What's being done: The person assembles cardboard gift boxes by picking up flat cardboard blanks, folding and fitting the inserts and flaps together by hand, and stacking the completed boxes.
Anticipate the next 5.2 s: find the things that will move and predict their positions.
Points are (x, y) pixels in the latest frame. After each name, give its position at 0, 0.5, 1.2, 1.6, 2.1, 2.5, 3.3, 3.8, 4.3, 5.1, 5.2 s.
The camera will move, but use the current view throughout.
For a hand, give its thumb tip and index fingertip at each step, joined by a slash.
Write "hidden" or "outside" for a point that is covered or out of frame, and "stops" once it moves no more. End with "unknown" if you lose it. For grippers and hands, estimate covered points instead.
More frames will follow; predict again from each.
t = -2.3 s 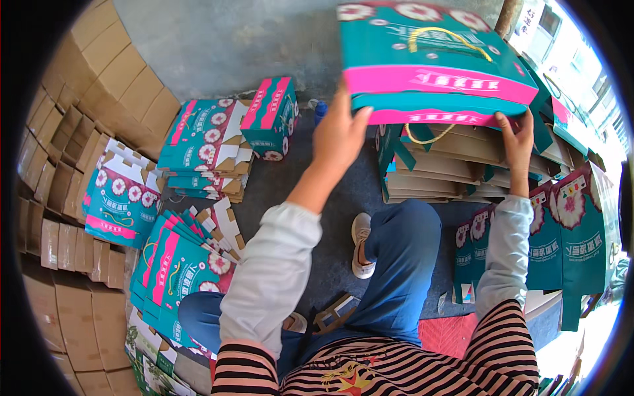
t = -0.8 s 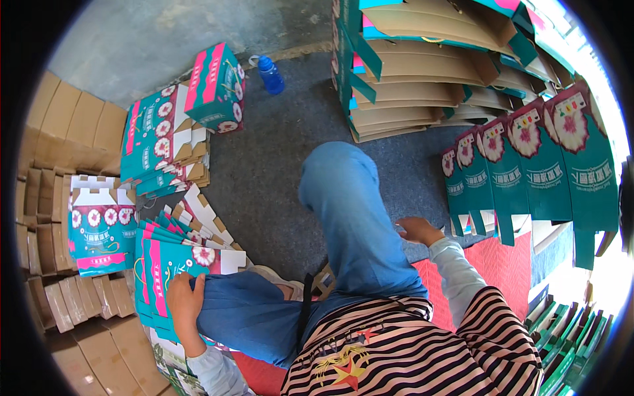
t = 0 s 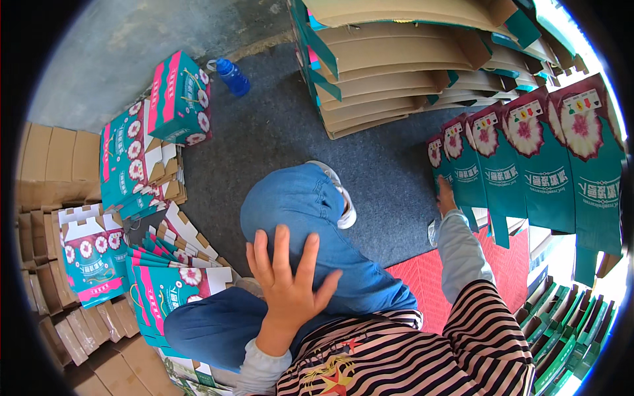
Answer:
teal and pink gift box: (416, 9) (416, 9) (416, 9) (416, 9) (416, 9) (397, 41) (386, 37) (390, 37) (461, 40) (498, 281) (495, 283)
stack of teal gift boxes: (396, 77) (396, 77) (396, 77) (396, 77) (350, 103) (340, 98) (338, 94) (337, 97) (373, 125) (377, 219) (372, 220)
stack of teal gift boxes: (520, 168) (511, 171) (508, 166) (492, 163) stops
left hand: (332, 270)/(309, 236) (337, 268)/(320, 235) (340, 273)/(325, 247) (348, 268)/(334, 245) (342, 288)/(330, 268) (340, 296)/(328, 274) (336, 292)/(329, 274) (334, 293)/(327, 275) (321, 314)/(312, 290) (309, 314)/(297, 293) (309, 312)/(296, 291)
right hand: (439, 173)/(441, 176) (448, 171)/(444, 176) (467, 156)/(474, 161) (419, 149)/(413, 151) (378, 113)/(368, 110) (381, 106)/(372, 104) (369, 129)/(368, 133) (369, 139)/(370, 140) (393, 175)/(390, 175) (377, 278)/(372, 276) (376, 282)/(372, 279)

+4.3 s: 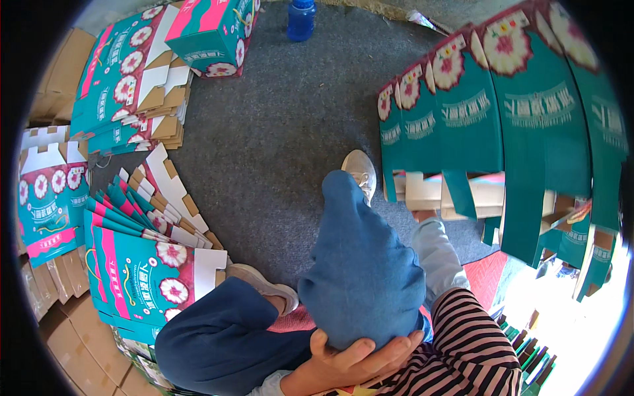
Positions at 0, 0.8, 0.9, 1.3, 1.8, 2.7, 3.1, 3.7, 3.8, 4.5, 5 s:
teal and pink gift box: (599, 134) (567, 324) (568, 327) (577, 312) (575, 323) (579, 315) (576, 302) (588, 293) (590, 289) (603, 284) (605, 279)
stack of teal gift boxes: (471, 139) (462, 251) (465, 255) (469, 274) (476, 291) (483, 253) (494, 231) (520, 241) (523, 240) (543, 239) (547, 234)
left hand: (409, 358)/(417, 334) (376, 353)/(384, 334) (377, 351)/(386, 332) (365, 343)/(364, 323) (366, 340)/(361, 318) (379, 338)/(383, 316) (395, 330)/(404, 305) (407, 310)/(419, 285) (408, 306)/(420, 280) (418, 300)/(431, 272) (420, 297)/(435, 268)
right hand: (427, 186)/(422, 184) (402, 295)/(393, 291) (404, 302)/(395, 296) (401, 295)/(391, 289) (406, 306)/(396, 299) (372, 181)/(379, 178) (395, 185)/(395, 177) (424, 202)/(423, 196) (430, 205)/(428, 198) (430, 218)/(429, 208) (436, 215)/(442, 204)

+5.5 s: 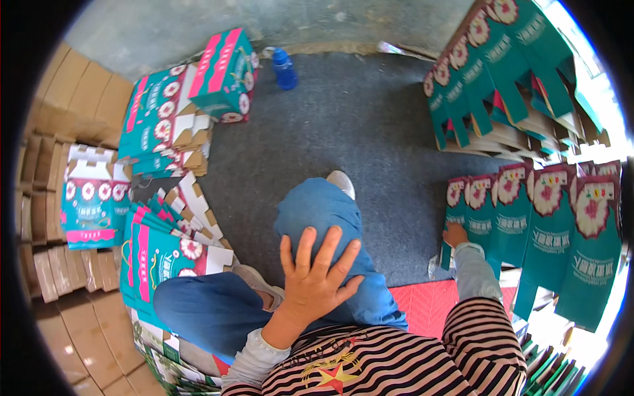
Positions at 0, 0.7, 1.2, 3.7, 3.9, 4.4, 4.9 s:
teal and pink gift box: (591, 247) (608, 244) stops
stack of teal gift boxes: (510, 220) (543, 265) stops
teal and pink gift box: (173, 259) (173, 259) (173, 259) (129, 245) (90, 228) (170, 131) (267, 186)
left hand: (359, 275)/(358, 245) (330, 257)/(319, 221) (176, 325)/(168, 322) (147, 320)/(144, 313) (108, 317)/(103, 307) (152, 264)/(160, 244) (232, 301)/(226, 285)
right hand: (445, 230)/(448, 222) (419, 221)/(420, 212) (342, 133)/(328, 124) unknown

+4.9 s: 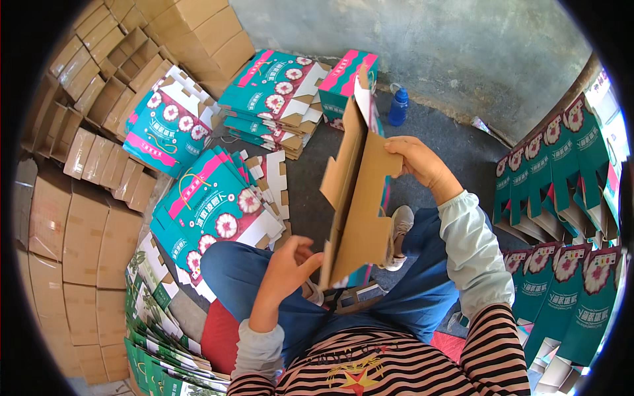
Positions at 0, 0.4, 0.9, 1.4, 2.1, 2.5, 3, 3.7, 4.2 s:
teal and pink gift box: (359, 188) (355, 196) (364, 196) (369, 195) (366, 199) (371, 201) (355, 193) (354, 202) (356, 203)
left hand: (320, 252)/(312, 241) (349, 215)/(334, 184) (336, 258)/(346, 230) (350, 260)/(354, 227) (358, 285)/(352, 252) (365, 256)/(364, 239) (346, 246)/(345, 226) (359, 245)/(346, 223) (358, 244)/(350, 224)
right hand: (388, 142)/(379, 148) (370, 168)/(366, 170) (397, 141)/(392, 122) (379, 130)/(386, 110) (381, 140)/(374, 121) (401, 148)/(388, 146) (405, 150)/(405, 154) (393, 211)/(376, 185) (392, 211)/(380, 193)

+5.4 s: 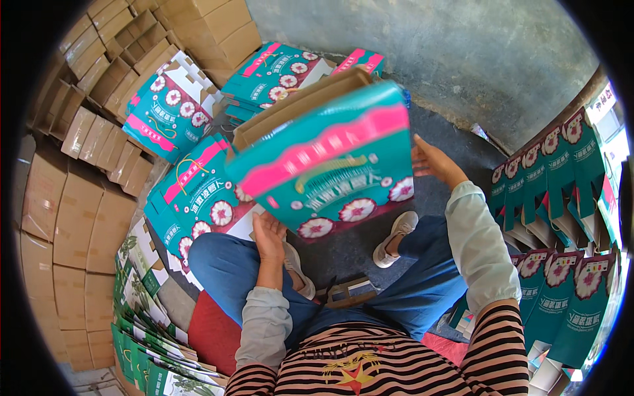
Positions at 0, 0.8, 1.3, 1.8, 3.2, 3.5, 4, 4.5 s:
teal and pink gift box: (327, 158) (347, 206) (349, 215) (362, 223) (352, 208) (345, 204) (343, 203) (351, 198)
left hand: (262, 212)/(275, 204) (310, 212)/(304, 207) (328, 229)/(309, 217) (339, 251)/(316, 234) (294, 230)/(289, 219) (308, 225)/(297, 214) (312, 213)/(307, 205) (318, 221)/(308, 207)
right hand: (413, 140)/(405, 148) (391, 184)/(396, 177) (402, 185)/(403, 186) (407, 177)/(415, 178) (396, 188)/(394, 167) (391, 189)/(378, 160) (390, 185)/(377, 158) (386, 168)/(396, 174)

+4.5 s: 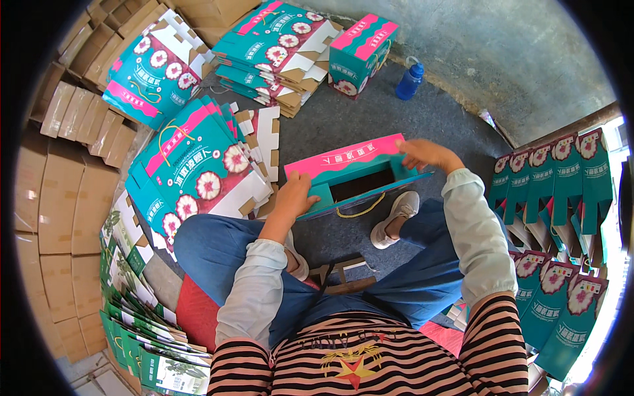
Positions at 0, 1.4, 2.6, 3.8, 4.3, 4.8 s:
teal and pink gift box: (357, 176) (415, 134) (464, 155) (456, 151) stops
left hand: (318, 198)/(308, 182) (371, 176)/(357, 155) (358, 212)/(351, 199) (218, 231)/(205, 223) (228, 256)/(221, 256) (212, 239)/(208, 240)
right hand: (398, 148)/(406, 154) (453, 175)/(465, 164) (465, 178)/(452, 182) (463, 189)/(452, 192) (429, 159)/(420, 141) (388, 190)/(384, 175)

